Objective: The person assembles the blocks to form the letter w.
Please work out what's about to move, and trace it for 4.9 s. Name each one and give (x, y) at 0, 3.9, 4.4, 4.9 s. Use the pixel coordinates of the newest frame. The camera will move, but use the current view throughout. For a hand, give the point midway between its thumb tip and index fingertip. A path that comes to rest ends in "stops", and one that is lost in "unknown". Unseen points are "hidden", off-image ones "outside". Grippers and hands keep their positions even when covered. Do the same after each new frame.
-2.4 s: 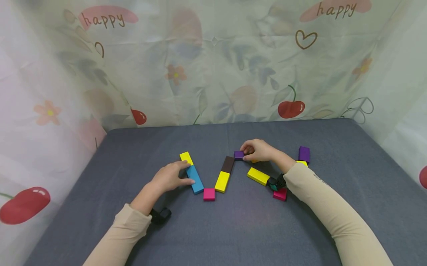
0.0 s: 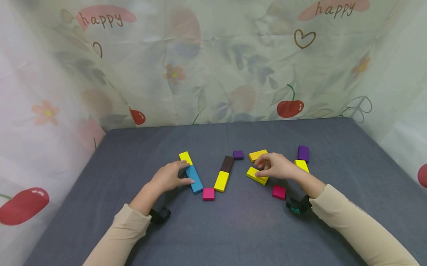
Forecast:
short yellow block: (257, 175) (252, 163) stops
right hand: (254, 169) (251, 161) stops

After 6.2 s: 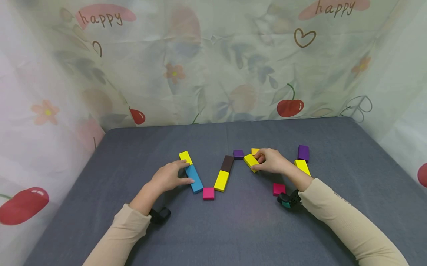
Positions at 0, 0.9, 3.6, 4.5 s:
orange-yellow block: (256, 151) (256, 151) (264, 155) (266, 165)
right hand: (253, 162) (253, 162) (265, 156) (267, 168)

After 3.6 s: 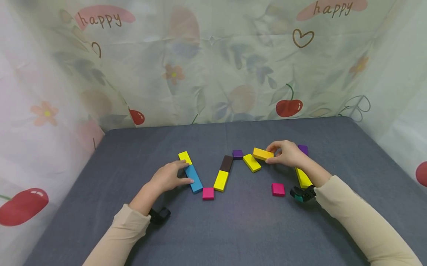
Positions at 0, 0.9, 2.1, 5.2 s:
orange-yellow block: (263, 154) (265, 165) (266, 173) (264, 177)
right hand: (264, 156) (267, 167) (268, 175) (266, 179)

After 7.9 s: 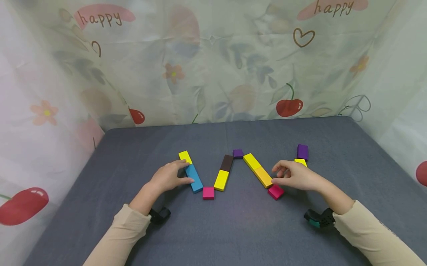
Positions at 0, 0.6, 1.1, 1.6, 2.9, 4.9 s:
pink square block: (276, 192) (275, 191) (277, 191) (283, 187) stops
right hand: (271, 177) (275, 188) (275, 191) (281, 186) (279, 186) (282, 182)

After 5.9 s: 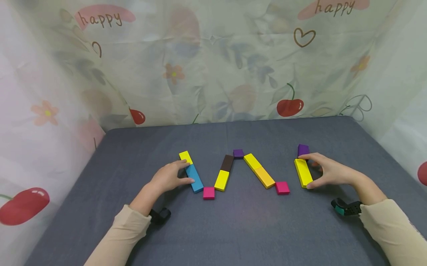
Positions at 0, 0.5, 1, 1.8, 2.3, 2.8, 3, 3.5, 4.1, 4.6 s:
long yellow block: (304, 173) (304, 173) (304, 173) (297, 172) (294, 172) stops
right hand: (300, 170) (299, 171) (298, 171) (291, 170) (288, 172) stops

